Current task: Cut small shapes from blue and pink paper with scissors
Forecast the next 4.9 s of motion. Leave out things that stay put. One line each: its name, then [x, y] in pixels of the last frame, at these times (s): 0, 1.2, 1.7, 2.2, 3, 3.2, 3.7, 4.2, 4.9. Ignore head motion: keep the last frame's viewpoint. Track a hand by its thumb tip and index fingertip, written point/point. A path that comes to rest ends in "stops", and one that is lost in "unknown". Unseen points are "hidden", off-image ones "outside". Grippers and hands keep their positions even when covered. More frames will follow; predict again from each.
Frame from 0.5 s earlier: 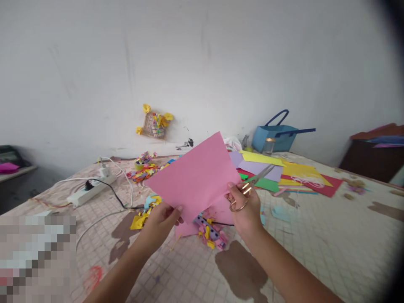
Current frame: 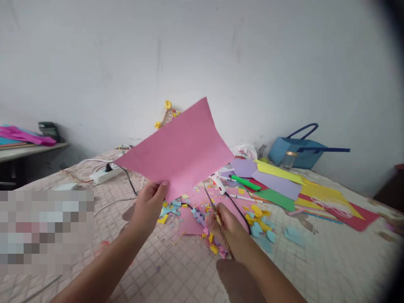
gold-handled scissors: [215, 212] [224, 212] [236, 202] [228, 202] [230, 201] [232, 203] [234, 204] [233, 203] [302, 278]
large pink paper sheet: [180, 153] [192, 158] [194, 160] [191, 165] [192, 166] [195, 168] [199, 172] stops
left hand: [168, 183]/[167, 191] [177, 188]/[179, 191] [177, 188]/[177, 194] [181, 192]/[174, 180] [188, 197]/[178, 186] [190, 199]/[180, 189] [192, 204]/[184, 194] [191, 203]/[182, 193] [174, 190]/[166, 182]
right hand: [205, 218]/[213, 221] [215, 210]/[219, 220] [228, 200]/[227, 210] [219, 207]/[226, 216] [220, 206]/[227, 218] [221, 204]/[228, 218] [225, 202]/[228, 219] [222, 204]/[228, 219] [287, 299]/[299, 291]

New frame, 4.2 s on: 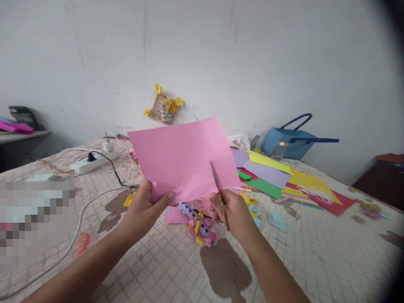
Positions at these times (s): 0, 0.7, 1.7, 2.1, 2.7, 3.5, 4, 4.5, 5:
gold-handled scissors: [219, 193] [280, 265] [270, 246] [267, 248] [260, 248] [255, 247] [253, 248] [258, 252] [250, 273]
large pink paper sheet: [184, 160] [184, 160] [206, 186] [209, 190] [211, 191] [211, 196] [208, 195] [211, 189] [187, 164]
left hand: [174, 193]/[166, 183] [154, 180]/[146, 171] [170, 194]/[166, 184] [171, 197]/[169, 184] [172, 199]/[170, 189] [175, 201]/[170, 195] [175, 202]/[171, 194] [176, 201]/[171, 192] [160, 183]/[158, 175]
right hand: [207, 194]/[213, 208] [263, 286]/[276, 277] [258, 267]/[286, 273] [255, 271]/[289, 271] [247, 274]/[284, 272] [241, 271]/[270, 276] [238, 274]/[263, 279] [240, 279]/[265, 269] outside/[238, 261]

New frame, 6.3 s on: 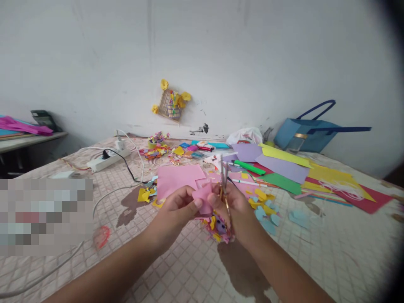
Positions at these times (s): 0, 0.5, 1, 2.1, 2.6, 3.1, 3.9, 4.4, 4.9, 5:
gold-handled scissors: [225, 189] [234, 185] [227, 186] [229, 187] [230, 184] [230, 185] [221, 194] [234, 193] [247, 180] [249, 176]
small pink paper piece: [203, 199] [205, 200] [205, 209] [206, 209] [206, 209] [206, 209] [206, 216] [205, 211] [228, 197] [231, 191]
left hand: [203, 200]/[198, 204] [206, 205]/[197, 192] [199, 207]/[199, 202] [204, 205]/[204, 203] [204, 208]/[208, 200] [206, 210]/[209, 201] [208, 212]/[200, 228] [200, 206]/[188, 221] [190, 197]/[177, 213] [189, 198]/[175, 211]
right hand: [205, 197]/[213, 195] [212, 198]/[221, 192] [212, 196]/[220, 204] [211, 209]/[221, 201] [212, 206]/[222, 201] [213, 205]/[222, 201] [208, 215]/[217, 208] [216, 208]/[224, 206] [226, 190]/[235, 191] [227, 186]/[234, 187]

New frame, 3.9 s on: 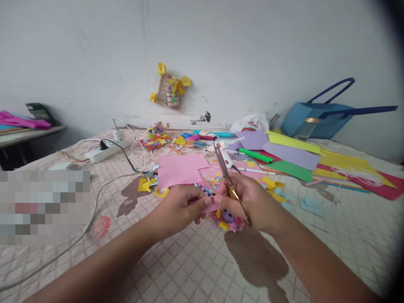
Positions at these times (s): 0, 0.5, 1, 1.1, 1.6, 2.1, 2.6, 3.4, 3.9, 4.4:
gold-handled scissors: [228, 181] [243, 178] [258, 164] [260, 159] [221, 195] [245, 176] [246, 172] [232, 181] [215, 198] [213, 198]
small pink paper piece: [211, 205] [211, 199] [237, 183] [240, 176] [207, 229] [211, 187] [209, 192] [203, 166] [213, 170] [212, 169]
left hand: [214, 200]/[205, 217] [204, 193]/[191, 210] [193, 184]/[179, 202] [191, 185]/[177, 200] [193, 185]/[175, 197] [219, 203]/[210, 204] [211, 204]/[205, 209] [195, 180]/[192, 188] [199, 186]/[197, 193] [200, 186]/[195, 198]
right hand: [213, 203]/[224, 196] [223, 195]/[232, 193] [234, 176]/[243, 177] [234, 172]/[242, 173] [200, 231]/[214, 213] [214, 189]/[226, 185] [219, 182]/[230, 182] [218, 179]/[218, 190] [199, 215]/[217, 209] [205, 211]/[215, 212]

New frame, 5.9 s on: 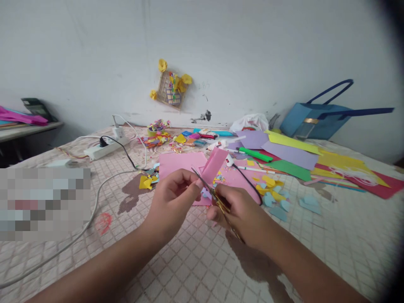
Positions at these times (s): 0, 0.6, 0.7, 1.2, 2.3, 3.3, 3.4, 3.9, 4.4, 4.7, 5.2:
small pink paper piece: [213, 167] [210, 165] [205, 164] [206, 166] [200, 169] [197, 173] [196, 173] [196, 174] [197, 175] stops
left hand: [203, 182]/[200, 189] [206, 185]/[203, 191] [207, 185]/[203, 192] [210, 188]/[207, 194] [197, 179]/[197, 189] [202, 189]/[202, 198] [202, 191]/[203, 199] [190, 179]/[196, 188] [197, 180]/[198, 190] [198, 180]/[198, 192] [203, 184]/[201, 193]

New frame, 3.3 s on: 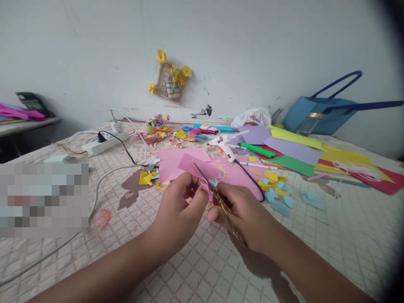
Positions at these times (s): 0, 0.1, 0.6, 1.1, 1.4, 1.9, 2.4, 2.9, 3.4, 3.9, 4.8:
small pink paper piece: [198, 168] [198, 169] [198, 169] [198, 171] [200, 170] [202, 172] [204, 173] [205, 176] [206, 179] [206, 178] [198, 174]
left hand: [203, 185]/[204, 194] [204, 187]/[205, 195] [191, 175]/[197, 183] [198, 175]/[200, 186] [200, 175]/[200, 188] [206, 180]/[203, 189] [209, 181]/[207, 189] [211, 184]/[213, 189] [214, 186]/[212, 195] [208, 181]/[208, 189] [196, 174]/[198, 182]
right hand: [205, 206]/[219, 210] [205, 208]/[220, 211] [206, 207]/[224, 210] [203, 208]/[222, 210] [203, 207]/[222, 211] [202, 208]/[224, 210] [202, 209]/[226, 210] [208, 209]/[224, 211] [201, 210]/[220, 212] [201, 210]/[221, 212] [201, 217]/[217, 214]

